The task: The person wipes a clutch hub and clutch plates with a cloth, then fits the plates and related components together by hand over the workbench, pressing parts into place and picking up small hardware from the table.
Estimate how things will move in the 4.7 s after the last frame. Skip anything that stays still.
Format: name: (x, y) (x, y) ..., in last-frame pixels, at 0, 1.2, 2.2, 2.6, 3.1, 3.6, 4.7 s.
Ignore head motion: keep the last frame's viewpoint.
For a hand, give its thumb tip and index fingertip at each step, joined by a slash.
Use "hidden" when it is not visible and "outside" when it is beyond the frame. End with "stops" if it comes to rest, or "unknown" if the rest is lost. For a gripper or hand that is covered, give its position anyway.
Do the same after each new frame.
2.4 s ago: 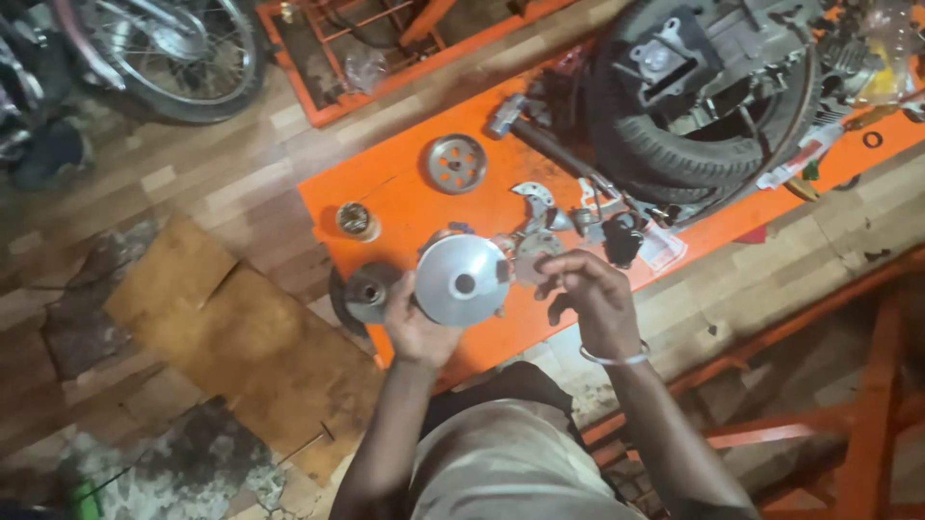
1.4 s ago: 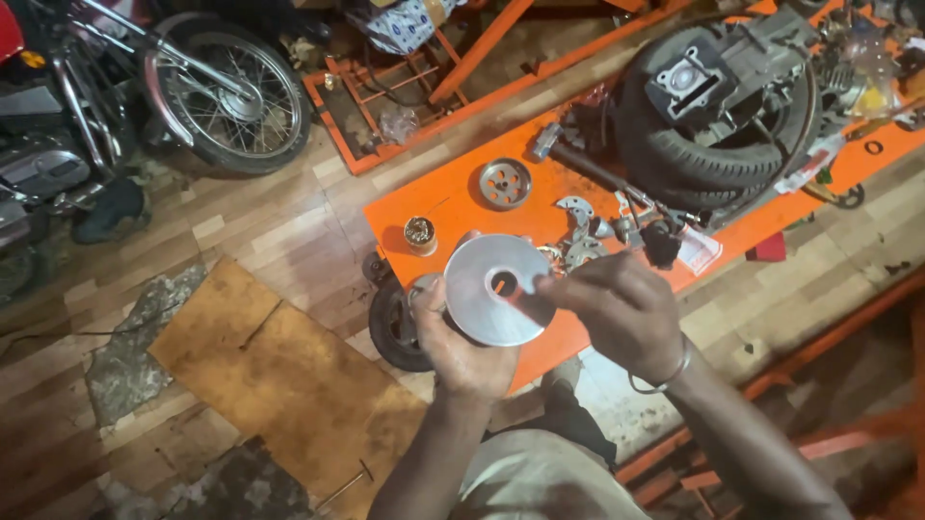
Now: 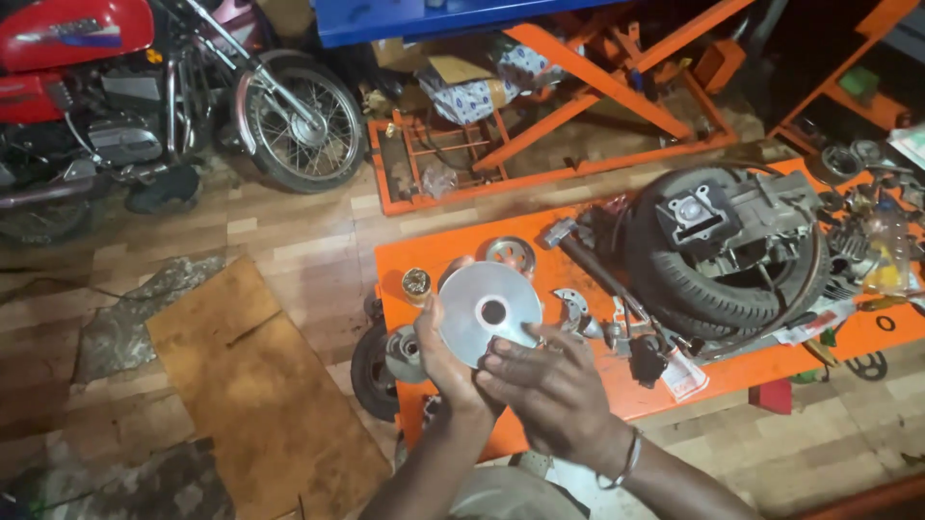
silver variator pulley (clutch hub): (490, 312) (479, 321) (493, 340) (506, 329) (495, 334) (494, 332) (485, 335)
small dark sandpaper piece: (493, 351) hidden hidden hidden hidden hidden (500, 391)
left hand: (427, 292)/(465, 257) (411, 302)/(460, 266) (417, 301)/(493, 273) (431, 286)/(500, 270) (430, 296)/(502, 282) (425, 296)/(498, 277) (417, 301)/(491, 279)
right hand: (513, 393)/(482, 380) (526, 395)/(490, 385) (606, 301)/(598, 296) (550, 353)/(549, 337) (533, 380)/(513, 367) (530, 376)/(515, 365) (536, 360)/(524, 357)

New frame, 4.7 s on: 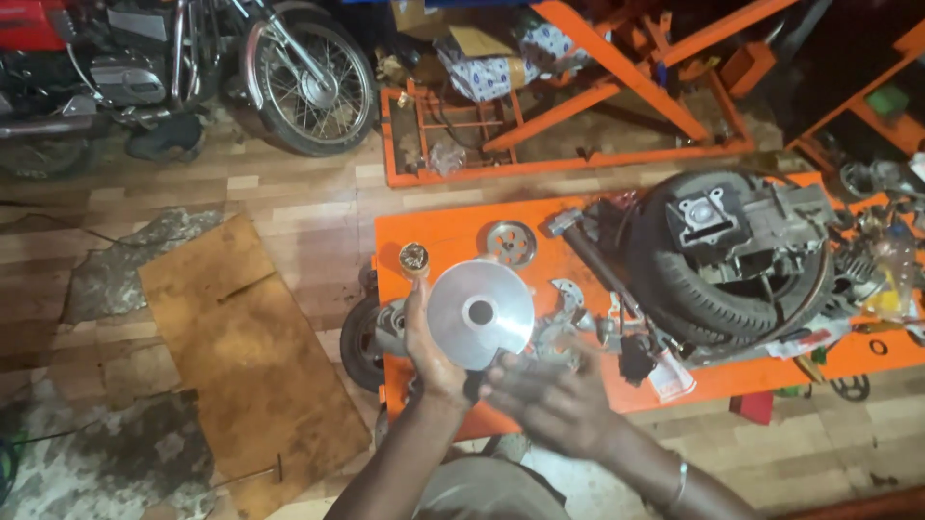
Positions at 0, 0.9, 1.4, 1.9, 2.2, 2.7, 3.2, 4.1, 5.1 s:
silver variator pulley (clutch hub): (480, 313) (471, 311) (473, 324) (501, 349) (501, 330) (497, 321) (492, 343) (478, 327) (479, 318)
small dark sandpaper piece: (491, 371) (484, 382) (479, 389) (487, 381) (492, 377) (500, 369) (510, 377) (522, 312) (521, 332)
left hand: (411, 276)/(489, 257) (397, 276)/(484, 258) (393, 286)/(488, 260) (445, 274)/(510, 295) (440, 285)/(518, 285) (441, 280)/(508, 283) (425, 294)/(495, 291) (408, 283)/(503, 278) (408, 275)/(495, 271)
right hand: (529, 342)/(517, 338) (512, 365)/(504, 368) (531, 336)/(521, 329) (530, 285)/(521, 283) (545, 286)/(540, 281) (516, 382)/(501, 378) (529, 381)/(516, 380) (534, 327)/(518, 324) (551, 346)/(526, 332)

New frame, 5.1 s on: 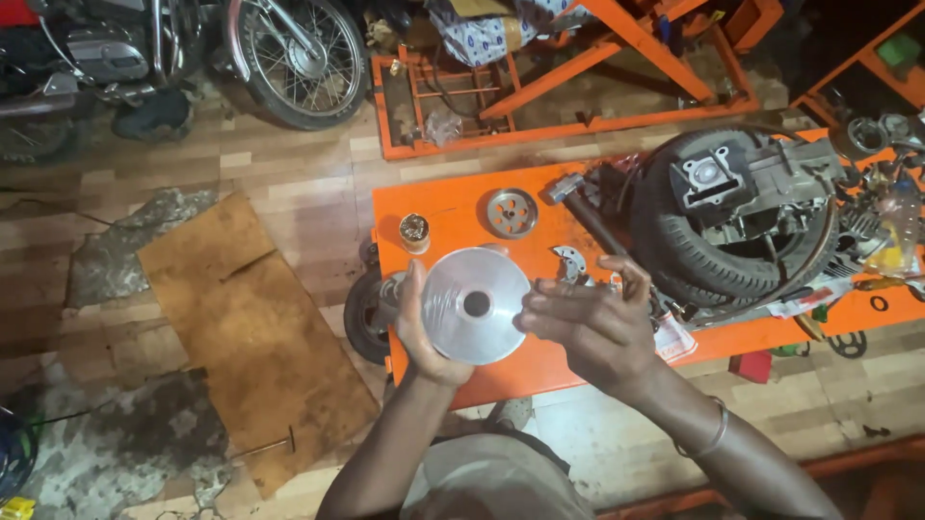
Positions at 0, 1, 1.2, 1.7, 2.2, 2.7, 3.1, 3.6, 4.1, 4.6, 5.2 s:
silver variator pulley (clutch hub): (477, 305) (481, 305) (484, 316) (507, 343) (522, 294) (488, 282) (496, 286) (491, 295) (488, 297) (482, 296) (476, 294)
small dark sandpaper piece: (522, 318) (527, 327) hidden hidden hidden hidden (527, 301) (511, 321) (496, 340) (482, 357) (521, 304)
left hand: (403, 263)/(493, 256) (419, 260)/(504, 252) (422, 267)/(511, 266) (453, 274)/(526, 286) (449, 260)/(506, 262) (439, 264)/(471, 239) (452, 286)/(477, 237) (437, 285)/(461, 243) (437, 284)/(460, 240) (429, 289)/(453, 244) (420, 288)/(441, 241)
right hand: (553, 331)/(527, 318) (539, 352)/(526, 354) (532, 351)/(528, 351) (548, 266)/(542, 261) (558, 252)/(550, 255) (545, 273)/(539, 274) (538, 306)/(533, 297) (536, 341)/(522, 331) (523, 336)/(504, 326) (532, 350)/(503, 339) (545, 306)/(521, 302)

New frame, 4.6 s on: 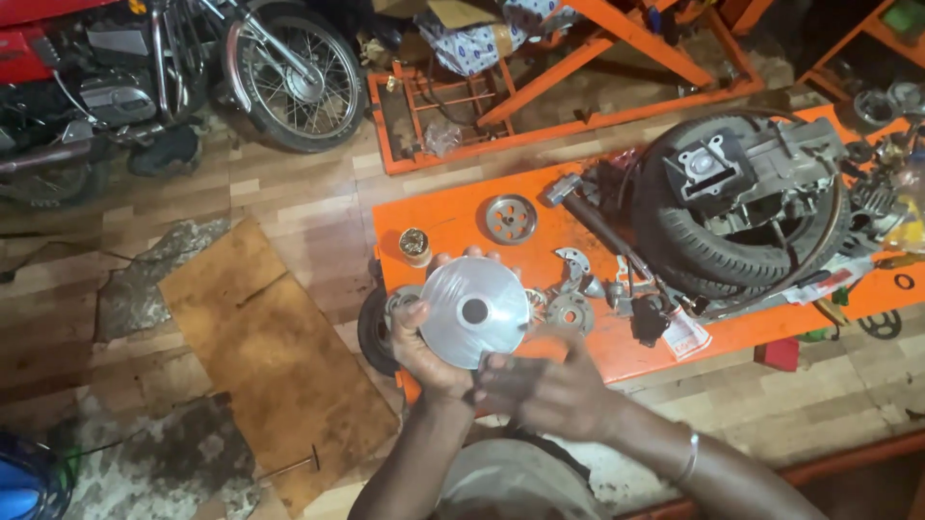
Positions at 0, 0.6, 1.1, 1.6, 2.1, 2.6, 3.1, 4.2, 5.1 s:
silver variator pulley (clutch hub): (474, 311) (466, 310) (462, 312) (462, 309) (449, 298) (442, 315) (396, 334) (428, 335) (382, 379)
small dark sandpaper piece: (483, 368) (517, 315) hidden hidden hidden hidden (507, 336) hidden hidden
crumpled dirty cloth: (430, 369) (430, 369) (430, 369) (430, 369) (430, 369) (451, 359) (458, 356) (477, 356) (462, 346)
bunch of small dark roller weights: (490, 279) (490, 279) (490, 279) (490, 279) (490, 279) (490, 279) (490, 279) (490, 279) (473, 270)
left hand: (419, 307)/(442, 260) (409, 307)/(429, 258) (406, 308)/(430, 259) (405, 305)/(432, 260) (392, 280)/(434, 252) (410, 280)/(434, 272) (347, 312)/(377, 294) (397, 314)/(419, 299) (345, 360)/(387, 345)
right hand: (531, 360)/(501, 351) (539, 316)/(515, 314) (558, 319)/(529, 303) (543, 335)/(525, 323) (515, 354)/(515, 351) (448, 310)/(447, 255) (458, 366)/(457, 352) (460, 363)/(463, 320) (487, 292)/(498, 283)

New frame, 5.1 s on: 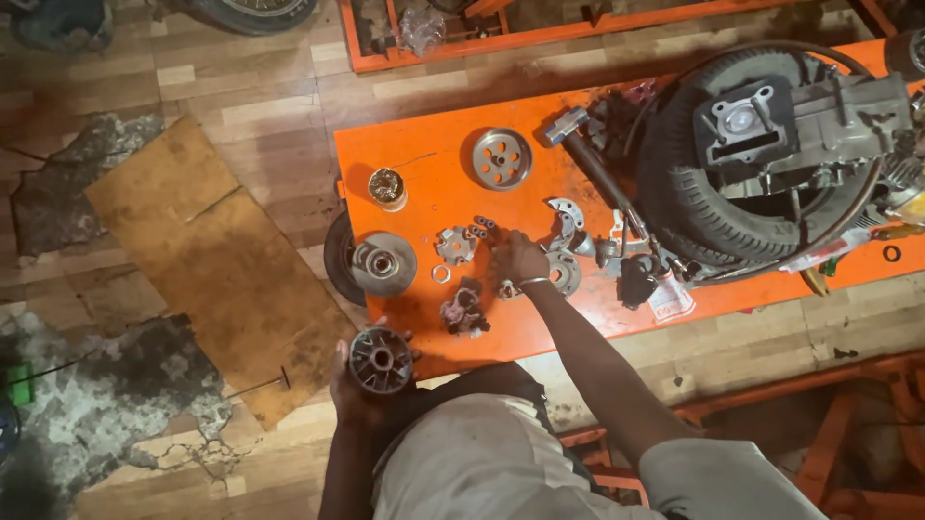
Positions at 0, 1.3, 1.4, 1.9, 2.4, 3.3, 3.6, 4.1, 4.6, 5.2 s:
silver variator pulley (clutch hub): (380, 360) (378, 345) (379, 342) (373, 347) (391, 335) (455, 396) (442, 407) (424, 386) (439, 383) (442, 401)
bunch of small dark roller weights: (483, 228) (517, 207) (512, 215) (505, 232) (496, 257) (490, 441) (520, 418) (560, 389) (550, 399) (482, 434)
left hand: (338, 340)/(385, 320) (335, 324)/(379, 306) (336, 324)/(383, 307) (327, 328)/(377, 308) (334, 315)/(397, 283) (401, 359)/(473, 332) (380, 370)/(463, 336) (358, 362)/(448, 326) (372, 355)/(463, 321) (375, 408)/(447, 322)
right hand: (496, 248)/(509, 238) (535, 193)/(521, 205) (525, 193)/(514, 205) (487, 228)/(492, 220) (503, 247)/(481, 248) (490, 407)/(505, 386) (482, 418)/(494, 390) (575, 369)/(560, 337) (569, 360)/(540, 343) (484, 401)/(483, 369)

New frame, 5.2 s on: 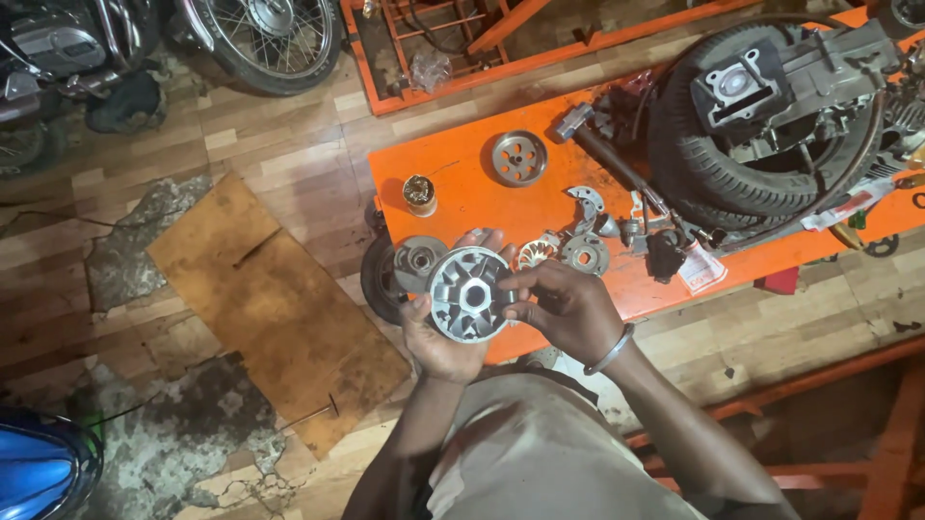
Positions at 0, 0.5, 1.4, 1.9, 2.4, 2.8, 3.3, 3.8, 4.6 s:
silver variator pulley (clutch hub): (473, 295) (481, 300) (448, 278) (451, 281) (461, 270) (471, 273) (476, 275) (477, 284) (456, 280)
bunch of small dark roller weights: (507, 295) (513, 295) (563, 270) (559, 282) (521, 291) (521, 278) hidden hidden (543, 272)
left hand: (419, 296)/(471, 234) (430, 304)/(493, 241) (374, 280)/(428, 240) (376, 281)/(427, 242) (391, 272)/(437, 230) (409, 271)/(445, 233) (416, 270)/(452, 235) (412, 275)/(463, 245) (395, 275)/(442, 246)
right hand: (508, 311)/(505, 284) (519, 315)/(515, 295) (578, 275)/(551, 251) (564, 287)/(550, 260) (526, 301)/(517, 266) (522, 289)/(518, 267) (508, 294)/(506, 269) (512, 289)/(514, 300) (558, 257)/(535, 249)

